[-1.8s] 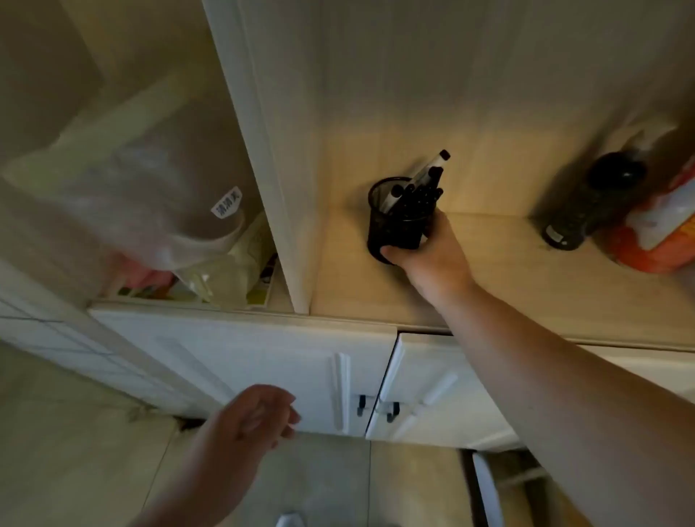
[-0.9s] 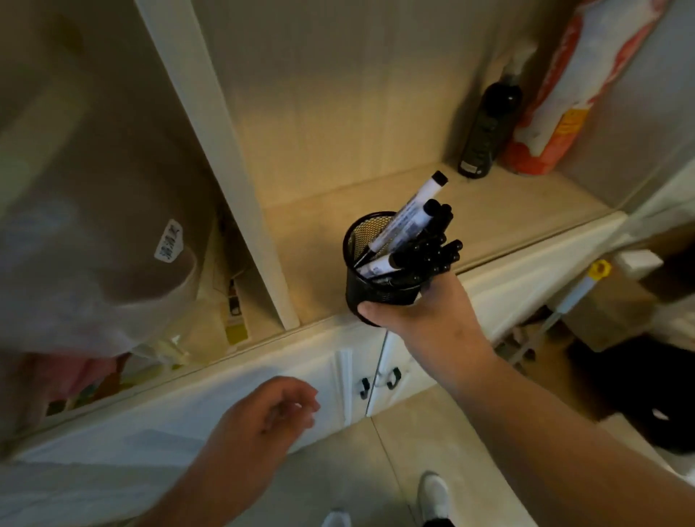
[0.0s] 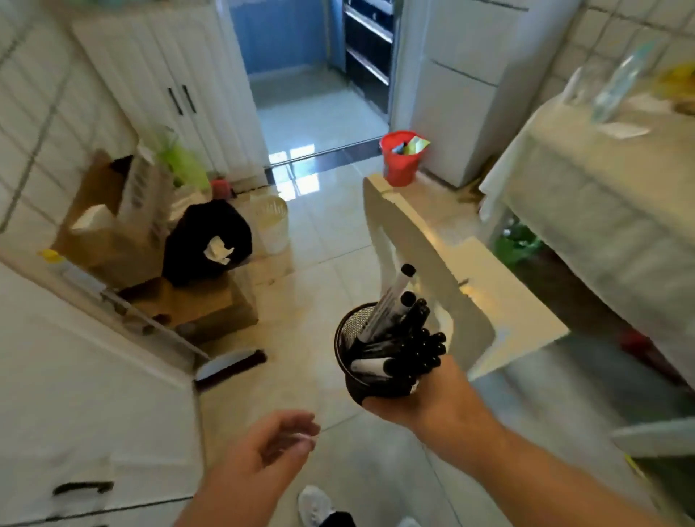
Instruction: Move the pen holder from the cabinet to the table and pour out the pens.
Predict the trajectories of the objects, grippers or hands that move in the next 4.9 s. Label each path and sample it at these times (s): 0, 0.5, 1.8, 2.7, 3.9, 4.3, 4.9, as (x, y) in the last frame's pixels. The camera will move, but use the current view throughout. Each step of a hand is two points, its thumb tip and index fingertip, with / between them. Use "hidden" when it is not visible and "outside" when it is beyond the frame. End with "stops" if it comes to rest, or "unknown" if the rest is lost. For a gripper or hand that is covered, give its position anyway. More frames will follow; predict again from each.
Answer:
black mesh pen holder: (376, 356) (684, 485) outside outside outside outside outside
bunch of black and white pens: (402, 337) (678, 483) outside outside outside outside outside
left hand: (305, 447)/(315, 426) (570, 496)/(591, 489) outside outside outside outside outside
right hand: (361, 399)/(368, 334) outside/(687, 475) outside outside outside outside outside

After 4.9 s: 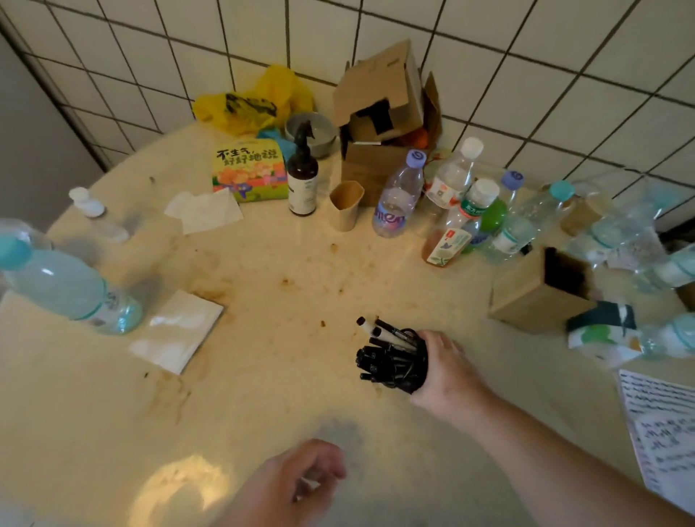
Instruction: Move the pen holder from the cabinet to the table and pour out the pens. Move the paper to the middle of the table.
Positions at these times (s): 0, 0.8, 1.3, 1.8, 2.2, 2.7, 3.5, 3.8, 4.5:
black mesh pen holder: (410, 361) (400, 357) (431, 366) (463, 383) (477, 371) (494, 381) stops
bunch of black and white pens: (387, 356) (359, 351) (364, 353) (375, 352) stops
left hand: (335, 474)/(349, 466) (321, 464)/(332, 454) (331, 470)/(344, 461) (346, 470)/(354, 463) (372, 484)/(382, 477) (414, 511)/(434, 498) outside outside/(548, 521) outside
right hand: (404, 388)/(414, 336) (407, 372)/(407, 336) (446, 384)/(436, 343) (459, 414)/(470, 355) (460, 401)/(483, 353) (474, 432)/(495, 389) outside outside outside

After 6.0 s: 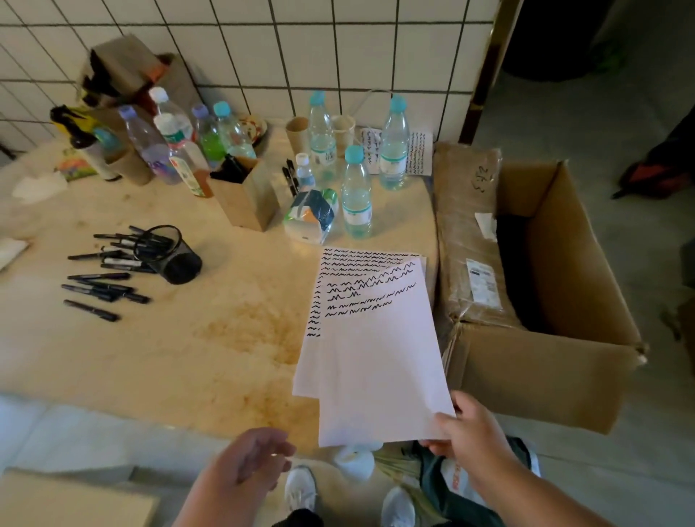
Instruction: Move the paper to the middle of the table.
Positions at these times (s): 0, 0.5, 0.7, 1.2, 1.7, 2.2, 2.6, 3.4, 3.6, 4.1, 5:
white paper with a few scribbled lines: (380, 353) (321, 324) (287, 306) (240, 305) (205, 293) (131, 266) (76, 254) (3, 353) outside outside (19, 348)
left hand: (274, 463)/(287, 448) (206, 422)/(215, 408) (145, 401)/(157, 387) (102, 378)/(114, 367) (60, 366)/(72, 358) (15, 299)/(25, 292) (20, 253)/(35, 258) outside/(1, 326) outside outside (37, 326)/(47, 304)
right hand: (441, 420)/(431, 408) (367, 390)/(357, 382) (318, 377)/(311, 365) (271, 373)/(261, 360) (239, 357)/(230, 353) (146, 332)/(140, 320) (110, 320)/(97, 305) (47, 343)/(22, 324) (24, 391)/outside (14, 403)/outside (95, 357)/(93, 325)

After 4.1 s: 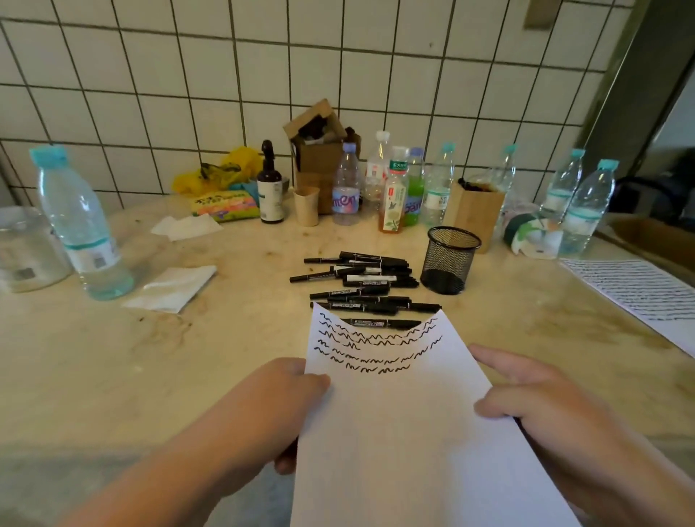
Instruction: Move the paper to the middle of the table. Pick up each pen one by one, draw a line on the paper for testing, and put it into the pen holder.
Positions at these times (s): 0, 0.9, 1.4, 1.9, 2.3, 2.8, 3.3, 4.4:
white paper with a few scribbled lines: (407, 418) (388, 340) (355, 327) stops
black marker pen: (380, 323) (380, 323) (380, 323) (380, 323) (351, 286) (359, 291) (362, 276) (361, 289)
left hand: (323, 382)/(332, 406) (332, 339)/(321, 316) (327, 290)/(329, 278) (340, 311)/(332, 292) (335, 307)/(329, 299) (312, 290)/(320, 301) (350, 276)/(345, 283) (333, 275)/(320, 295)
right hand: (474, 408)/(441, 372) (459, 363)/(440, 319) (442, 359)/(428, 334) (427, 342)/(426, 327) (369, 282)/(367, 277) (376, 295)/(380, 295) (353, 267)/(342, 274) (342, 289)/(336, 295)

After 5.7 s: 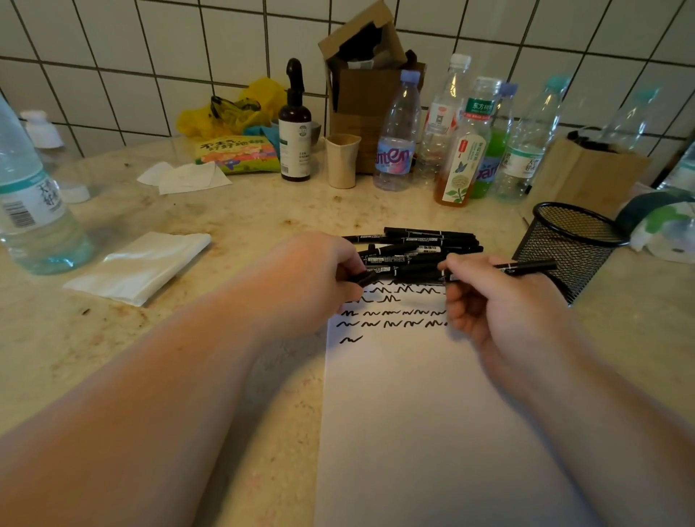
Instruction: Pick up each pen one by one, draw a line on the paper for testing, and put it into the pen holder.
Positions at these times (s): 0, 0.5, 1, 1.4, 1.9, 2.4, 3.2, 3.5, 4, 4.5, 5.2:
black marker pen: (478, 272) (458, 271) (448, 276) (454, 275) (465, 264) (663, 183) (591, 223) (568, 236) stops
black marker pen: hidden hidden hidden hidden hidden (463, 279) (463, 279) (444, 284) (464, 298) (454, 262) (518, 269)
left hand: (364, 286)/(369, 279) (371, 283)/(380, 277) (394, 284)/(386, 304) (390, 287)/(395, 308) (400, 279)/(403, 299) (396, 277)/(385, 302) (375, 279)/(375, 297) (375, 281)/(372, 296) (345, 289)/(366, 291) (405, 282)/(397, 291) (386, 281)/(377, 313)
right hand: (447, 259)/(440, 268) (451, 259)/(444, 264) (442, 263)/(427, 277) (448, 269)/(431, 275) (448, 252)/(440, 277) (647, 184)/(634, 159) (505, 228)/(510, 212) (463, 288)/(458, 263) (496, 298)/(487, 293) (426, 270)/(422, 269) (478, 260)/(480, 273)

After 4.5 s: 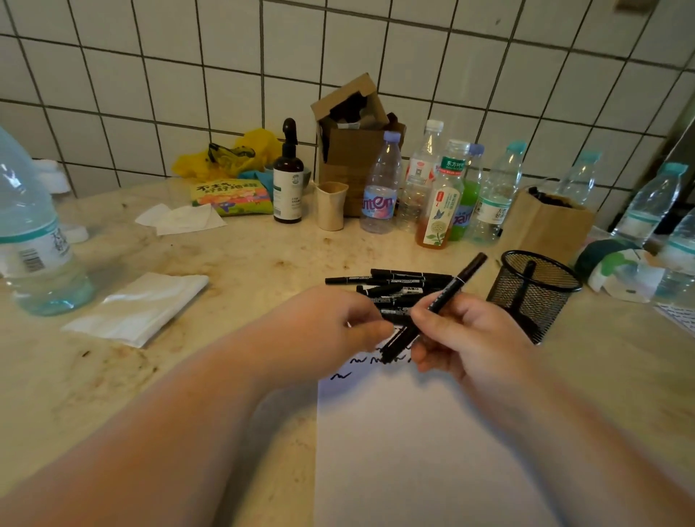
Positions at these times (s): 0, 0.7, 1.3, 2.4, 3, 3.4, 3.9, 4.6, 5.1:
black marker pen: (434, 308) (487, 316) (426, 345) (460, 321) (449, 317) (453, 315) (436, 319) (447, 315) (592, 252)
left hand: (392, 324)/(385, 332) (376, 325)/(368, 354) (356, 322)/(352, 337) (364, 321)/(364, 324) (372, 319)/(380, 319) (375, 319)/(384, 322) (380, 320)/(372, 339) (386, 320)/(393, 347) (379, 340)/(371, 349)
right hand: (410, 313)/(407, 312) (455, 306)/(456, 318) (398, 338)/(395, 353) (436, 306)/(431, 317) (440, 304)/(437, 312) (448, 301)/(446, 308) (436, 304)/(425, 310) (452, 299)/(437, 312) (588, 240)/(574, 235)

